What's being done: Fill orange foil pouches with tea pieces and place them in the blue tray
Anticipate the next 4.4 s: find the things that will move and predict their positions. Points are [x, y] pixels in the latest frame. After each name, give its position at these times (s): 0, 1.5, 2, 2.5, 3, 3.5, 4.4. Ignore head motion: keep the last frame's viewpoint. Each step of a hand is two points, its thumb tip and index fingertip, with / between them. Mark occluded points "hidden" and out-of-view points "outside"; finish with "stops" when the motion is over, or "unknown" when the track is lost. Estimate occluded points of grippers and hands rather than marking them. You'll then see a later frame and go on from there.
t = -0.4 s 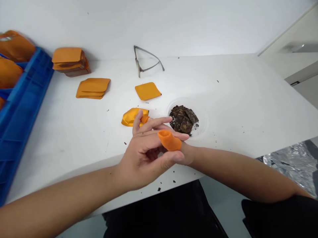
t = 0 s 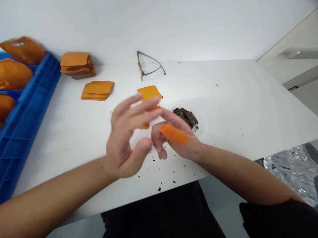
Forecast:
orange foil pouch: [144, 124] [130, 125] [137, 131] [149, 128] [150, 138] [151, 139] [150, 128]
left hand: [152, 136]/[163, 108] [152, 126]/[112, 134] [160, 137]/[123, 141] [166, 148]/[150, 121] [160, 148]/[165, 135] [151, 139]/[150, 140] [160, 141]/[154, 129]
right hand: [165, 121]/[144, 106] [160, 127]/[141, 125] [149, 133]/[152, 137] [163, 123]/[156, 130] [169, 143]/[163, 146] [161, 140]/[152, 144] [162, 138]/[156, 140]

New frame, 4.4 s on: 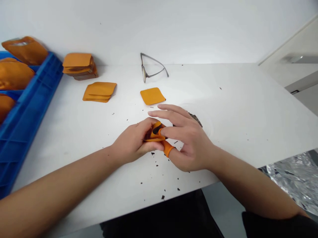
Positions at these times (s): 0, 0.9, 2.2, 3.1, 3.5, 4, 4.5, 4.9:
orange foil pouch: [155, 133] [149, 140] [153, 142] [155, 140] [154, 137] [152, 140] [152, 138] [149, 139]
left hand: [166, 147]/[158, 132] [165, 146]/[161, 133] [164, 154]/[154, 138] [169, 154]/[170, 135] [164, 149]/[171, 126] [159, 144]/[170, 122] [159, 147]/[167, 133] [159, 145]/[169, 122]
right hand: [167, 142]/[160, 145] [166, 140]/[157, 151] [166, 146]/[157, 149] [169, 144]/[162, 145] [172, 144]/[165, 146] [171, 144]/[157, 144] [162, 144]/[156, 151] [166, 140]/[161, 150]

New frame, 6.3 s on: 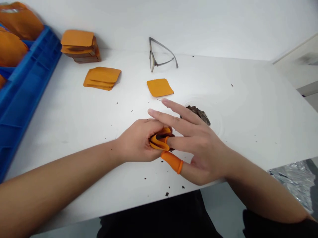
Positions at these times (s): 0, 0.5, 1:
right hand: [171, 150]/[165, 153] [179, 156]/[177, 153] [217, 116]/[213, 108]

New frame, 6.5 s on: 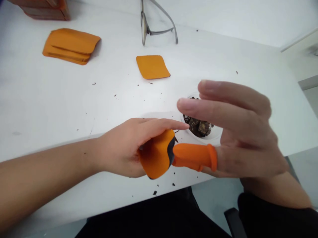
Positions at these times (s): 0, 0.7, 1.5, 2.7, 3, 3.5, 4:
orange foil pouch: [157, 153] [157, 151] [153, 136] [154, 134] [152, 136] [150, 134] [154, 138]
left hand: [154, 158]/[184, 136] [159, 153]/[168, 149] [155, 136]/[163, 129] [148, 132]/[157, 132] [155, 134]/[168, 130] [160, 139]/[174, 125] [160, 137]/[174, 127]
right hand: [187, 148]/[195, 152] [182, 152]/[179, 165] [170, 146]/[160, 146] [153, 149]/[155, 139] [154, 154]/[159, 144] [168, 166]/[173, 152] [217, 139]/[202, 108]

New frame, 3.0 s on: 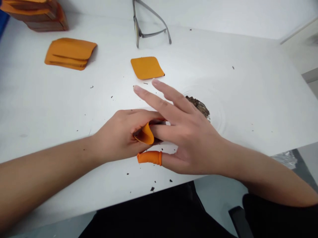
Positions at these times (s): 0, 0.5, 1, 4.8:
left hand: [150, 132]/[162, 127] [155, 136]/[167, 122] [156, 134]/[168, 124] unknown
right hand: [148, 150]/[154, 141] [157, 158]/[164, 146] [203, 131]/[189, 103] unknown

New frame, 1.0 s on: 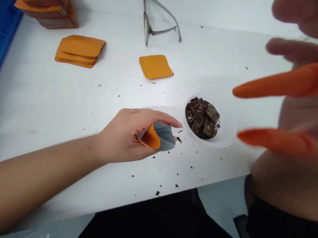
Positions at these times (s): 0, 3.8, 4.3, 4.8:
orange foil pouch: [156, 137] hidden [157, 132] [154, 125]
dark pressed tea square: hidden hidden [182, 136] [185, 154]

